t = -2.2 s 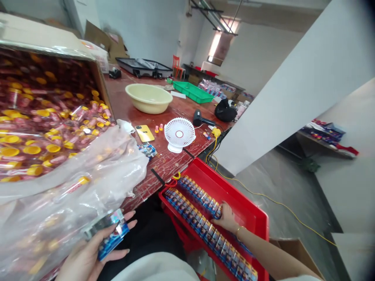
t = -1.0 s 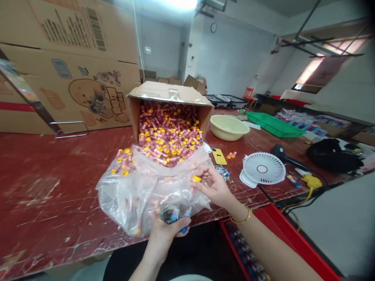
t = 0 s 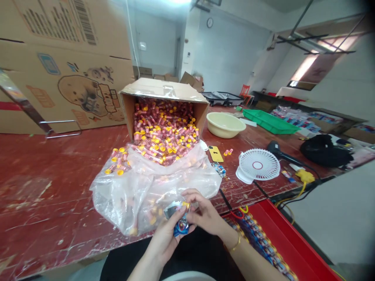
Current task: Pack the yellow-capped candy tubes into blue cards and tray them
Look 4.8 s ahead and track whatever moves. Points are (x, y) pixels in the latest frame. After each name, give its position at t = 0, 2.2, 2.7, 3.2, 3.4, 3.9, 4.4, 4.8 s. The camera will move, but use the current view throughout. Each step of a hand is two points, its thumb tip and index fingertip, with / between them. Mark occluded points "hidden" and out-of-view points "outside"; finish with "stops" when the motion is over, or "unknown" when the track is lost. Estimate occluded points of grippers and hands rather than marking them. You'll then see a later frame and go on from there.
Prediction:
stack of blue card sleeves: (176, 216) hidden (186, 245) (170, 244) (163, 230) (174, 223) (176, 225) (175, 227)
yellow-capped candy tube: (185, 214) outside hidden hidden hidden hidden hidden hidden
yellow-capped candy tube: hidden hidden hidden hidden (171, 156) (191, 193) (186, 194) (185, 200)
right hand: (185, 219)/(187, 207) outside/(308, 280) (251, 234)/(257, 221) (157, 161)/(157, 157) (169, 159)/(168, 155) (191, 191)/(194, 187) (188, 195)/(188, 191) (186, 202)/(186, 198)

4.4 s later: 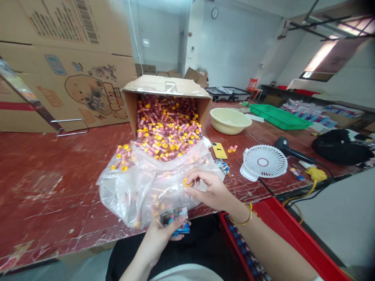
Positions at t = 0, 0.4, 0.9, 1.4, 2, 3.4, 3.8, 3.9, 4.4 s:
stack of blue card sleeves: (176, 220) (175, 221) (174, 224) (172, 218) (173, 222) hidden hidden hidden (156, 220)
yellow-capped candy tube: (185, 190) (184, 196) (181, 200) (184, 217) (189, 212) outside hidden hidden hidden
left hand: (185, 214)/(184, 216) (188, 220)/(182, 217) (187, 219)/(184, 220) (182, 206)/(188, 211) (188, 215)/(189, 213) unknown
right hand: (186, 191)/(187, 187) (184, 198)/(184, 194) (178, 197)/(182, 194) (178, 246)/(183, 208) (184, 232)/(189, 207) outside outside (286, 266)/(288, 246) (169, 156)/(172, 152)

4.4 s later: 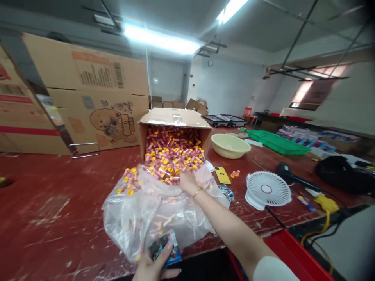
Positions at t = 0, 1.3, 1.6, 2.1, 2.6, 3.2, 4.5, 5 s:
stack of blue card sleeves: (165, 249) (175, 251) (175, 252) (173, 249) (176, 240) (176, 240) (199, 241) (172, 242)
yellow-capped candy tube: hidden (196, 219) (191, 219) (184, 234) (189, 239) (189, 240) hidden hidden
left hand: (172, 237)/(169, 234) (188, 243)/(184, 243) (190, 248)/(186, 249) (186, 237)/(187, 237) (188, 237)/(186, 232) (189, 236)/(189, 231) (212, 240)/(207, 235) (187, 234)/(184, 234)
right hand: (176, 179)/(178, 175) (197, 218)/(202, 212) (192, 222)/(193, 216) (183, 237)/(186, 226) (182, 265)/(188, 231) (183, 263)/(189, 233) outside (173, 166)/(174, 163)

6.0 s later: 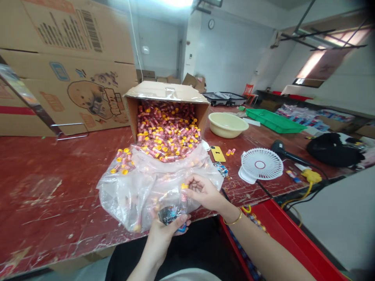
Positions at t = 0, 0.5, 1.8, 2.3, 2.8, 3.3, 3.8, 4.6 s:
stack of blue card sleeves: (173, 218) (173, 215) (175, 212) (176, 212) (177, 212) (178, 211) (165, 216) (176, 224)
yellow-capped candy tube: (184, 195) (186, 211) (188, 212) hidden hidden hidden hidden hidden
yellow-capped candy tube: hidden hidden hidden hidden hidden hidden (183, 162) (183, 199)
left hand: (188, 214)/(184, 212) (188, 211)/(185, 205) (191, 210)/(187, 204) unknown
right hand: (182, 193)/(187, 189) (179, 234)/(184, 206) (181, 233)/(187, 204) unknown

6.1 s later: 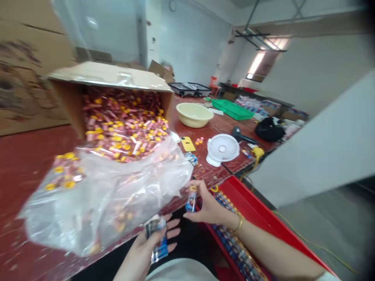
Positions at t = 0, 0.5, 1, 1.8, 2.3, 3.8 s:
stack of blue card sleeves: (156, 238) (160, 232) (163, 226) (129, 227) (141, 228) (141, 222)
yellow-capped candy tube: (192, 198) (296, 276) hidden hidden hidden hidden
yellow-capped candy tube: hidden hidden hidden (145, 152) (157, 195) (158, 216)
right hand: (190, 215)/(192, 189) outside/(297, 271) (253, 231)/(259, 218) (143, 153)/(143, 150) (154, 198)/(159, 184) (153, 239)/(156, 210)

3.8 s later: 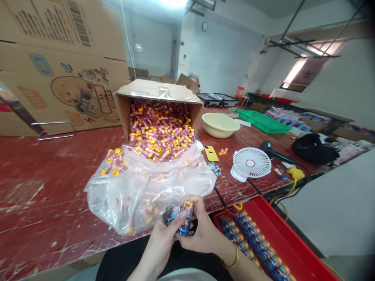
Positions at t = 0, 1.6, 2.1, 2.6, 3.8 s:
stack of blue card sleeves: (173, 216) (200, 226) (170, 219) (144, 216) (167, 226)
left hand: (187, 212)/(187, 210) (212, 225)/(205, 221) (179, 215)/(177, 217) (152, 207)/(156, 209) (185, 225)/(177, 221)
right hand: (181, 235)/(186, 209) outside/(321, 278) unknown

